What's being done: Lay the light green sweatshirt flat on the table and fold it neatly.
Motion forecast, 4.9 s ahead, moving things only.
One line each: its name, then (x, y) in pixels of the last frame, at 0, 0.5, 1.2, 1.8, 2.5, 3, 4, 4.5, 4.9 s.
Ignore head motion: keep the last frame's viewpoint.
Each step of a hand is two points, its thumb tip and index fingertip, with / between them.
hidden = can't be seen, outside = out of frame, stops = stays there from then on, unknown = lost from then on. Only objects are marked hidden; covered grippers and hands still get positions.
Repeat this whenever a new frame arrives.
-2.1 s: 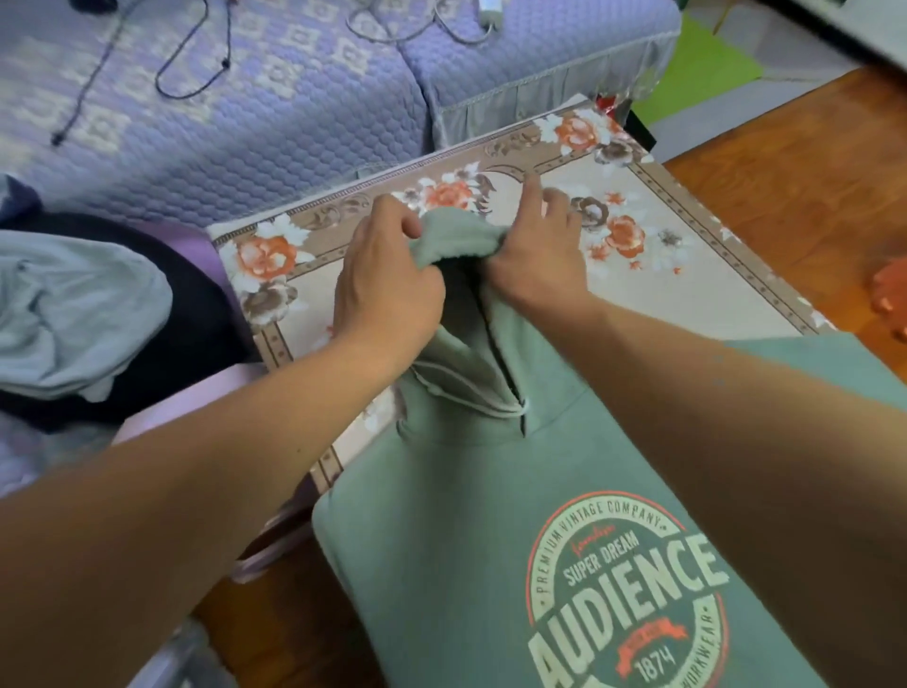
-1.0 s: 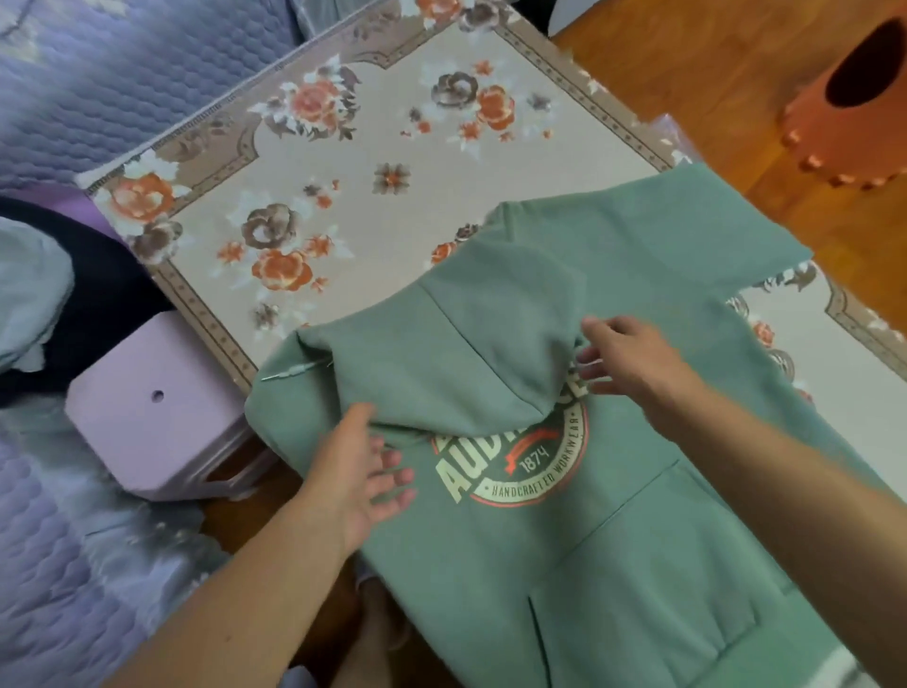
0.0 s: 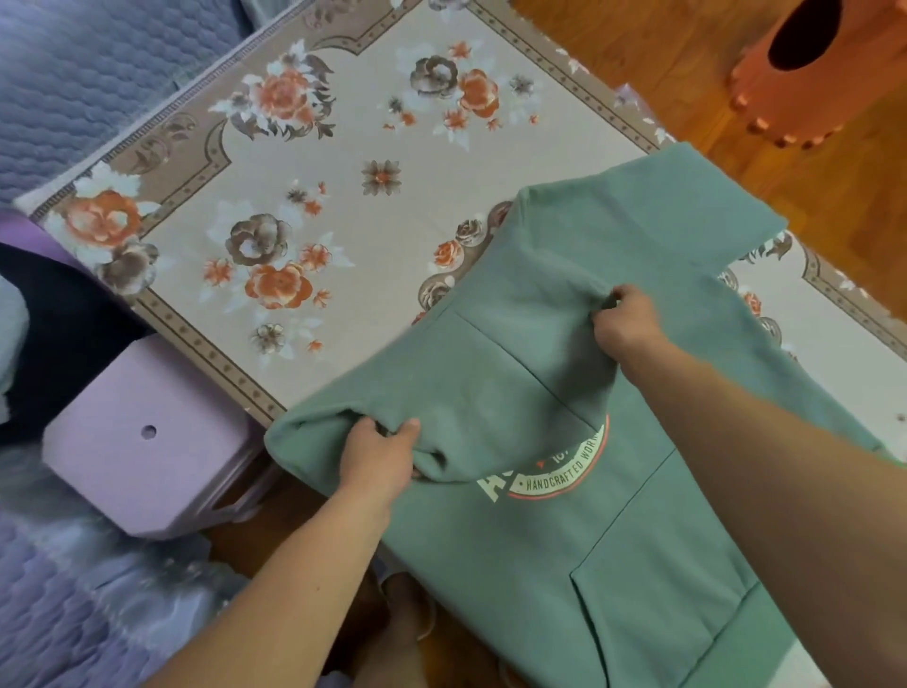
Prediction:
light green hooded sweatshirt: (581, 433) (583, 430) (616, 400) (610, 385) (629, 398) (623, 416) (602, 449) (564, 451) (529, 490)
left hand: (416, 407)/(401, 418) (466, 410)/(475, 355) (567, 291)/(566, 253) (564, 291)/(567, 251) (515, 238)/(510, 217) (529, 324)/(505, 341) (297, 460)/(261, 433) (293, 505)/(308, 481) (249, 624)/(270, 620)
right hand: (596, 320)/(595, 303) (515, 311)/(533, 267) (783, 248)/(785, 243) (766, 202)/(765, 211) (705, 315)/(662, 308) (695, 310)/(689, 301) (553, 425)/(556, 383) (464, 584)/(476, 539) (363, 653)/(381, 603)

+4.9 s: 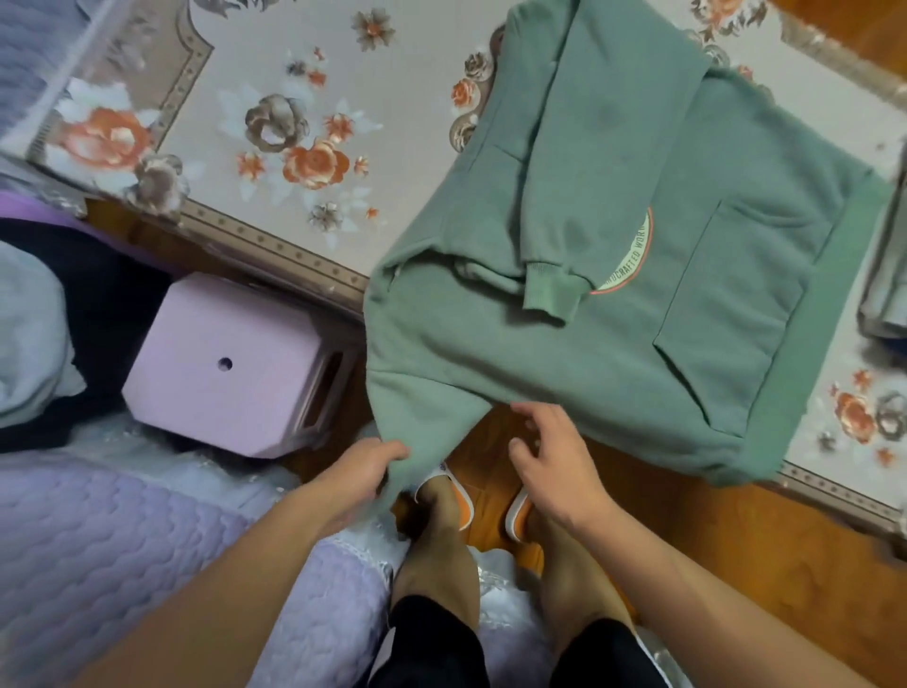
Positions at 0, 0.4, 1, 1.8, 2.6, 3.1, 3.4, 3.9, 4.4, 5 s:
light green hooded sweatshirt: (616, 262) (647, 251) (684, 248) (672, 227) (645, 225) (650, 233) (634, 247) (649, 236) (622, 254) (633, 219)
left hand: (413, 450)/(422, 453) (504, 392)/(531, 401) (483, 238)/(512, 246) (515, 203)/(503, 224) (556, 260)/(565, 216) (510, 311)/(498, 286) (453, 311)/(441, 339) (454, 272)/(425, 292) (466, 269)/(434, 272) (476, 249)/(456, 245)
right hand: (515, 440)/(513, 405) (460, 490)/(545, 399) (866, 259)/(847, 252) (710, 126)/(721, 111) (598, 111)/(618, 72) (640, 361)/(639, 377) (702, 446)/(676, 457) (760, 466)/(746, 455) (797, 198)/(805, 169) (671, 41)/(680, 33)

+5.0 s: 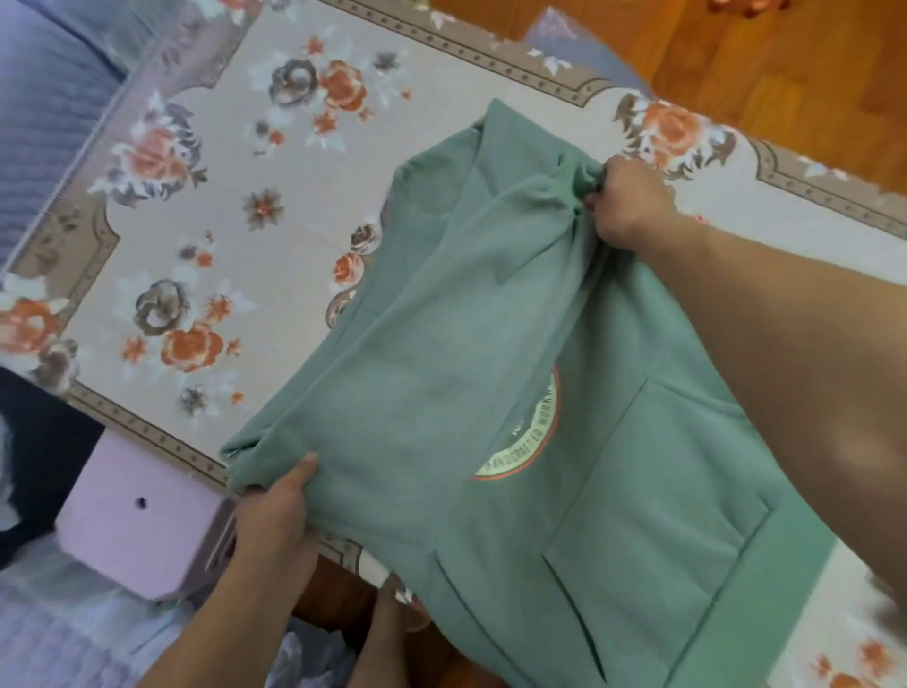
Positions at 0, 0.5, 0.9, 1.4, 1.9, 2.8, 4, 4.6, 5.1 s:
light green hooded sweatshirt: (524, 411) (537, 391) (549, 391) (568, 376) (561, 379) (567, 400) (559, 384) (576, 393) (557, 388)
left hand: (318, 453)/(309, 439) (311, 422)/(296, 416) (313, 425)/(292, 416) (310, 455)/(305, 462) (343, 476)/(323, 467) (404, 366)/(402, 363) (449, 430)/(457, 377) (383, 408)/(397, 358) (457, 288)/(464, 244)
right hand: (591, 196)/(609, 183) (738, 344)/(789, 329) (830, 401)/(854, 409) (824, 372)/(895, 365) outside (788, 578)/(805, 570) (597, 458)/(607, 467) (668, 516)/(713, 484) (670, 364)/(702, 324)

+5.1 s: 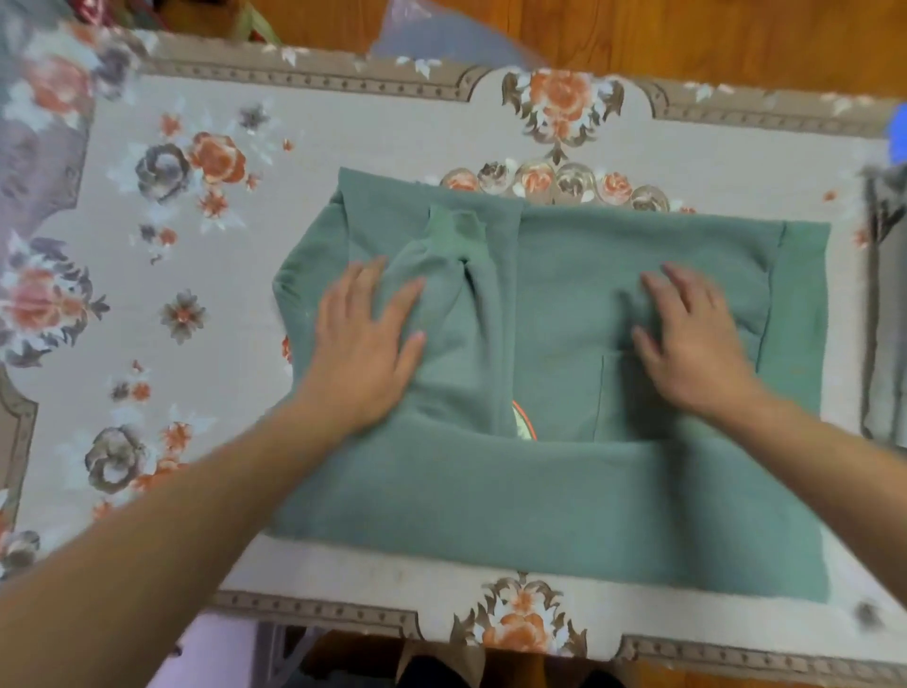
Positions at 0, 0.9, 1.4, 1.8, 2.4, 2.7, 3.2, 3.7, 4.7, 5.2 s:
light green hooded sweatshirt: (546, 390) (563, 440) (544, 449) (535, 445) (560, 457) (557, 446) (517, 437) (545, 452) (364, 438) (378, 435)
left hand: (416, 332)/(406, 284) (385, 387)/(392, 363) (444, 393)/(407, 396) (443, 403)/(422, 383) (435, 434)/(400, 385) (437, 428)/(397, 380) (563, 480)/(563, 411) (582, 476)/(571, 410) (249, 386)/(274, 352) (410, 446)/(397, 382)
right hand: (640, 326)/(655, 277) (763, 420)/(741, 404) (783, 467)/(763, 429) (732, 414)/(728, 366) (488, 384)/(494, 315) (444, 393)/(439, 329) (814, 457)/(869, 460) (788, 471)/(781, 463) (445, 432)/(464, 365) (436, 448)/(447, 383)

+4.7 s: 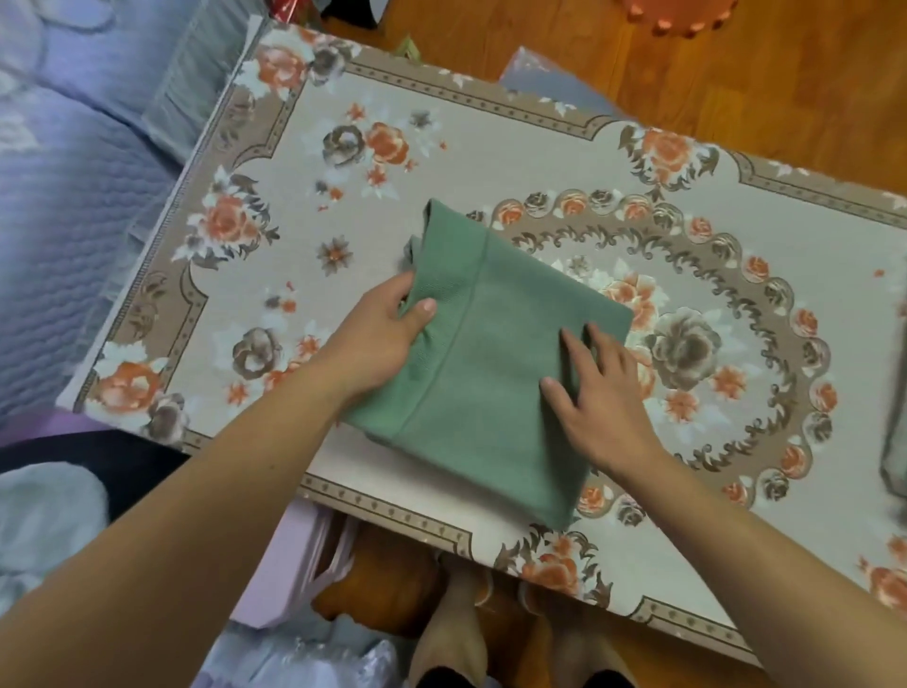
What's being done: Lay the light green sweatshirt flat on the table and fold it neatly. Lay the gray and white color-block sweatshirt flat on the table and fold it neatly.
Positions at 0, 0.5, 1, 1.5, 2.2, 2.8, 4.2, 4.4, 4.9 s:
light green hooded sweatshirt: (489, 362) (481, 375) (483, 376) (552, 457) outside outside hidden hidden hidden
left hand: (430, 297)/(449, 278) (508, 386)/(506, 336) (438, 428)/(401, 398) (481, 417)/(481, 426) outside outside outside outside outside
right hand: (547, 374)/(567, 330) (530, 392)/(541, 348) (505, 293)/(515, 265) (627, 449)/(620, 469) outside outside (517, 651)/(484, 584) outside outside

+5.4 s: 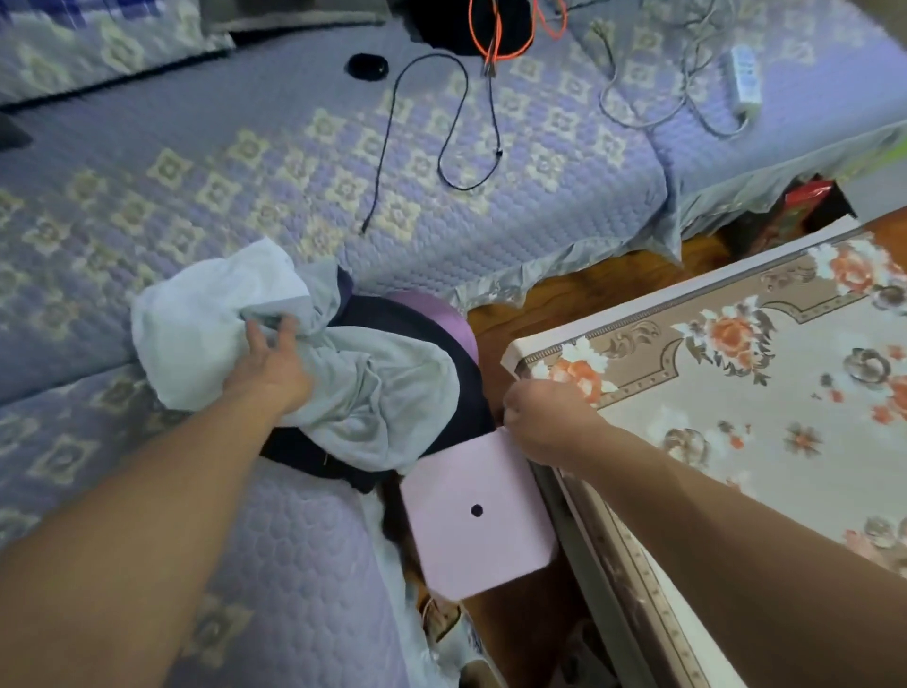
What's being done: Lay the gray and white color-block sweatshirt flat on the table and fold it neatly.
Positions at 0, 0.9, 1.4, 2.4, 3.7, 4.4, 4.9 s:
gray and white color-block sweatshirt: (298, 362) (325, 368) outside outside hidden hidden outside
left hand: (293, 369)/(286, 316) (281, 308)/(271, 352) unknown

